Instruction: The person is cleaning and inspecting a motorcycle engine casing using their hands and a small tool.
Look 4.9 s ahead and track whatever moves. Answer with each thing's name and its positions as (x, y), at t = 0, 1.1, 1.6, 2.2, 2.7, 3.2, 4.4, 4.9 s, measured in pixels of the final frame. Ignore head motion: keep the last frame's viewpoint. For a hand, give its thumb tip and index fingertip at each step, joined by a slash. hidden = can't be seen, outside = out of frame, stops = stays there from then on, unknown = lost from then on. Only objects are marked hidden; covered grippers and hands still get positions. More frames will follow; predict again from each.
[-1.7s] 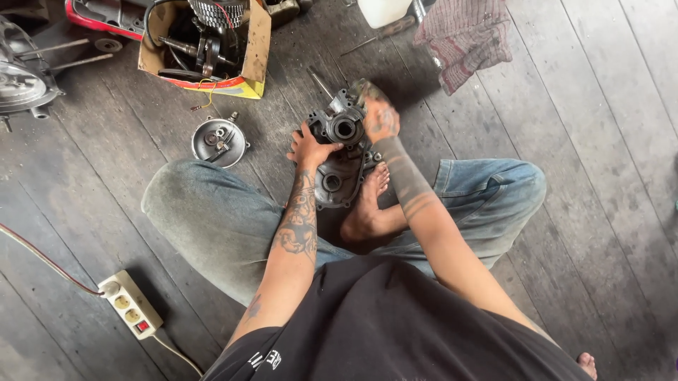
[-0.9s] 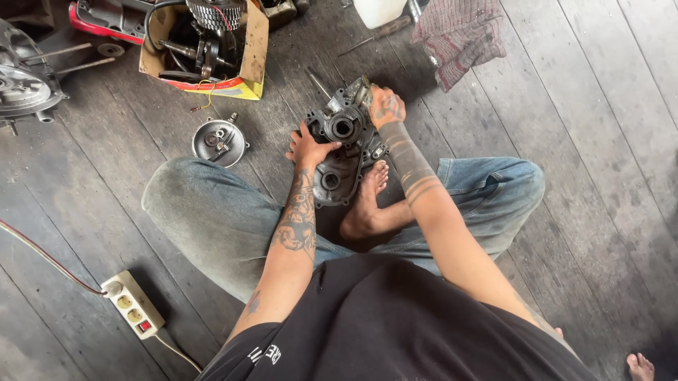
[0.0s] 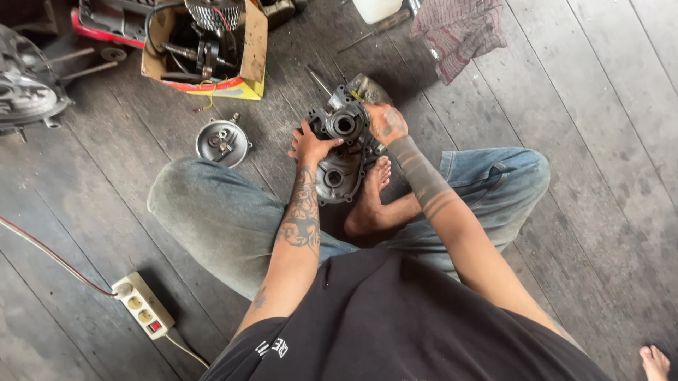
small yellow-handled tool: (360, 99) (364, 99) (375, 112) (404, 118) (393, 115) (404, 124) (384, 127) (372, 109)
right hand: (362, 114)/(366, 109) (370, 112)/(365, 97) (386, 117)/(378, 111) (409, 120)/(404, 116) (400, 112)/(392, 109) (412, 136)/(402, 123) (386, 147)/(384, 130) (373, 130)/(374, 112)

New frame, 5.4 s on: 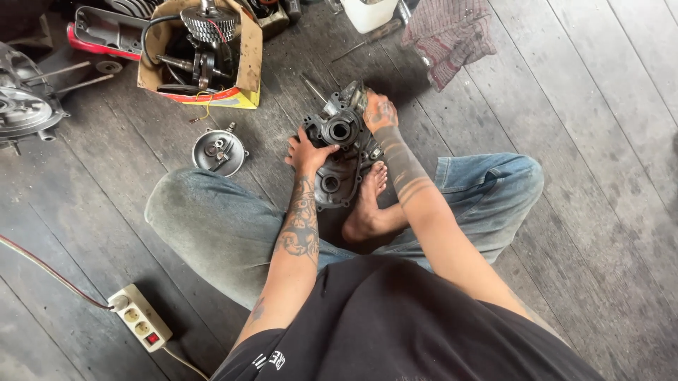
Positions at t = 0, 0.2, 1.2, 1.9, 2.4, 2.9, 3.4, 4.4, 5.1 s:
small yellow-handled tool: (366, 93) (357, 98) (353, 103) (375, 125) (373, 125) (376, 127) (373, 126) (375, 127) (369, 110)
right hand: (364, 109)/(369, 93) (357, 120)/(360, 100) (358, 123)/(356, 106) (385, 125)/(384, 107) (376, 134)/(370, 127) (379, 141)/(375, 130) (372, 136)/(373, 127) (379, 148)/(379, 128) (373, 129)/(376, 112)

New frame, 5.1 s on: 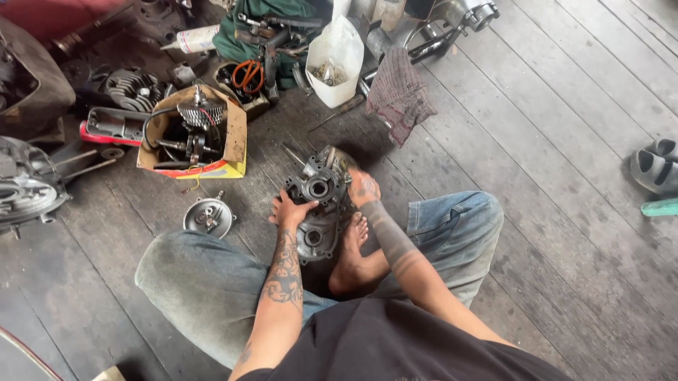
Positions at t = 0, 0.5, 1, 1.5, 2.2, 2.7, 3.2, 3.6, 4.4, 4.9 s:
small yellow-handled tool: (345, 167) (345, 174) (347, 180) (351, 178) (354, 177) (352, 182) (336, 170) (328, 166) (324, 167) (325, 160)
left hand: (319, 200)/(282, 188) (321, 201)/(284, 187) (318, 200)/(279, 187) (320, 203)/(280, 190) (320, 204)/(279, 195) (307, 202)/(280, 166) (307, 208)/(292, 184) (307, 205)/(290, 185) (312, 201)/(291, 180) (312, 201)/(291, 179)
right hand: (350, 183)/(351, 169) (349, 178)/(361, 166) (351, 196)/(347, 185) (348, 194)/(350, 186) (363, 175)/(357, 173) (364, 186)/(359, 186) (339, 186)/(339, 184) (334, 182)/(333, 179) (325, 171)/(328, 178) (324, 161)/(325, 170)

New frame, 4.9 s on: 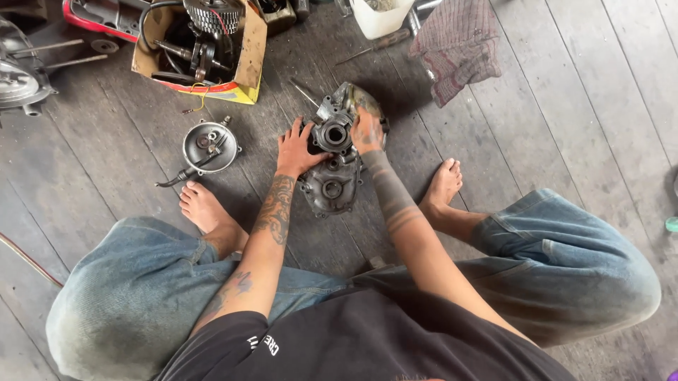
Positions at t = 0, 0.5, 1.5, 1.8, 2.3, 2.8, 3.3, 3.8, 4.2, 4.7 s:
small yellow-handled tool: (354, 106) (338, 99) (336, 102) (334, 108) (331, 98) (329, 109) (325, 107) (328, 109) (330, 116) (327, 107)
right hand: (352, 107)/(351, 117) (340, 114)/(344, 110) (341, 122)/(341, 109) (343, 123)/(341, 116) (337, 103)/(337, 113) (334, 118)/(337, 129) (332, 133)/(333, 118) (331, 128)/(331, 113) (336, 134)/(336, 122) (335, 128)/(335, 108)

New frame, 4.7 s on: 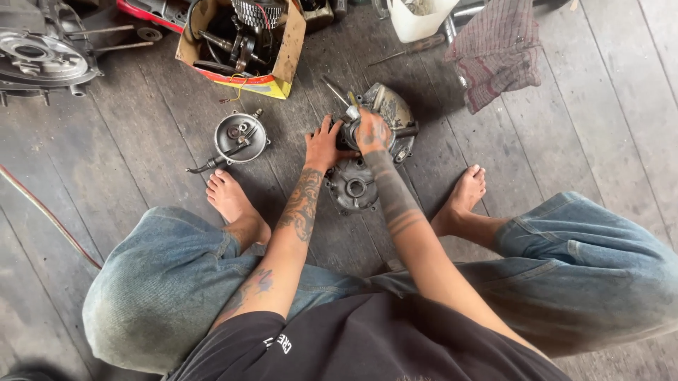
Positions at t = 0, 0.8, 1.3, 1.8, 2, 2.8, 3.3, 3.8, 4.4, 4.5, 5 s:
small yellow-handled tool: (355, 103) (379, 108) (372, 97) (378, 103) (386, 99) (381, 99) (381, 107) (379, 98) (379, 92) (379, 101) (379, 104)
right hand: (361, 123)/(363, 104) (381, 124)/(384, 111) (380, 121)/(379, 102) (384, 112)/(390, 108) (388, 118)/(389, 105) (377, 122)/(385, 107) (371, 126)/(380, 114) (371, 121)/(380, 111) (368, 115)/(382, 108) (367, 120)/(381, 110) (372, 116)/(384, 109)

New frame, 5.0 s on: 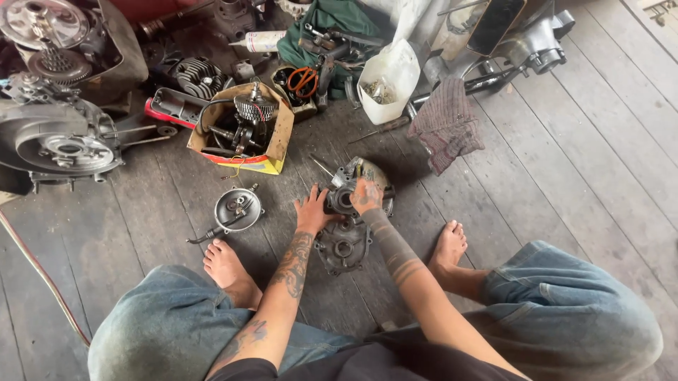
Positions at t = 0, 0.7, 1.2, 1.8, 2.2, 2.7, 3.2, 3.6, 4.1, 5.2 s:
right hand: (353, 183)/(364, 177) (358, 191)/(365, 181) (359, 188)/(362, 191) (361, 185)/(366, 176) (360, 180)/(368, 170) (360, 178)/(360, 184) (360, 187)/(364, 177) stops

